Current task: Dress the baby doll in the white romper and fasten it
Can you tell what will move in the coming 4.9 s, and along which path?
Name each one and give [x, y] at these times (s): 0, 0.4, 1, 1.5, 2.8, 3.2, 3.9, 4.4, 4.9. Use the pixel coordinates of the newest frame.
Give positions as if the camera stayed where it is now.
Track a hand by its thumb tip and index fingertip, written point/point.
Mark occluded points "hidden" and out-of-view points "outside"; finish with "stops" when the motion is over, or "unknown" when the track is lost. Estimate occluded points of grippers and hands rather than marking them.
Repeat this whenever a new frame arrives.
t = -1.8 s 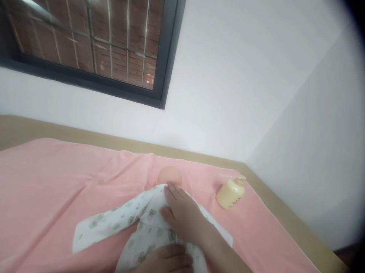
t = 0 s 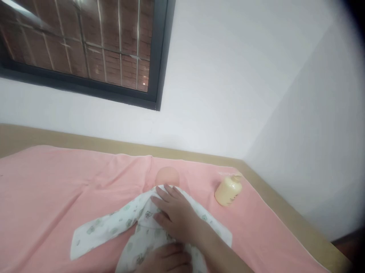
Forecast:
baby doll in white patterned romper: [161, 231] [157, 224] [166, 224] [161, 226] [163, 228] [167, 229] [162, 229] [167, 228] [164, 228]
left hand: outside [168, 250]/[175, 252] [159, 198]/[157, 202] [159, 191]/[157, 202] [160, 200]/[156, 203] [160, 208]/[159, 210] [161, 198]/[158, 204] [161, 202]/[157, 206] [163, 194]/[159, 200]
right hand: [157, 215]/[152, 197] [166, 218]/[163, 213] [175, 188]/[177, 200] [172, 202]/[174, 201] [176, 209]/[173, 209] [175, 197]/[175, 206] [173, 201]/[174, 211] [175, 196]/[176, 204] [171, 195]/[177, 201]

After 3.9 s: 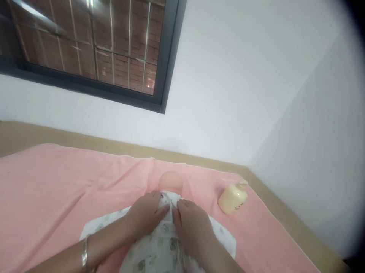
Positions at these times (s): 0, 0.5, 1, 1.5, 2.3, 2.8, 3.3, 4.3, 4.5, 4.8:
left hand: [165, 203]/[161, 209] [165, 208]/[160, 211] [167, 199]/[163, 204] [164, 193]/[162, 201] [162, 192]/[161, 201] [162, 193]/[159, 204] [161, 194]/[159, 204] [166, 206]/[163, 212] [166, 210]/[164, 213] [165, 212]/[164, 214]
right hand: [178, 207]/[178, 217] [179, 202]/[180, 210] [175, 200]/[180, 207] [177, 196]/[181, 205] [180, 194]/[181, 204] [180, 195]/[182, 203] [180, 195]/[182, 204] [177, 214]/[176, 213] [179, 209]/[178, 214] [177, 206]/[178, 213]

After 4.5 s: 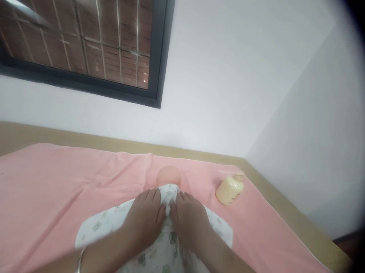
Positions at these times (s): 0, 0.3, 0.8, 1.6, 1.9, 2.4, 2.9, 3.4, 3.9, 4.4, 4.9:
baby doll in white patterned romper: [167, 231] [167, 232] [168, 231] [168, 230] [163, 230] [166, 229] [159, 230] [166, 229] [164, 227] [163, 230] [166, 229]
left hand: [163, 204]/[161, 207] [162, 206]/[161, 208] [162, 204]/[160, 208] [162, 203]/[161, 206] [161, 192]/[161, 200] [160, 200]/[158, 204] [161, 188]/[161, 198] [161, 196]/[161, 200] [162, 202]/[161, 202] [162, 195]/[160, 197] [162, 199]/[161, 201]
right hand: [176, 202]/[175, 207] [174, 199]/[175, 206] [173, 200]/[176, 207] [177, 195]/[177, 203] [177, 201]/[176, 206] [179, 196]/[178, 202] [173, 204]/[174, 203] [179, 192]/[180, 201] [177, 195]/[178, 199] [176, 201]/[179, 198] [175, 196]/[178, 201]

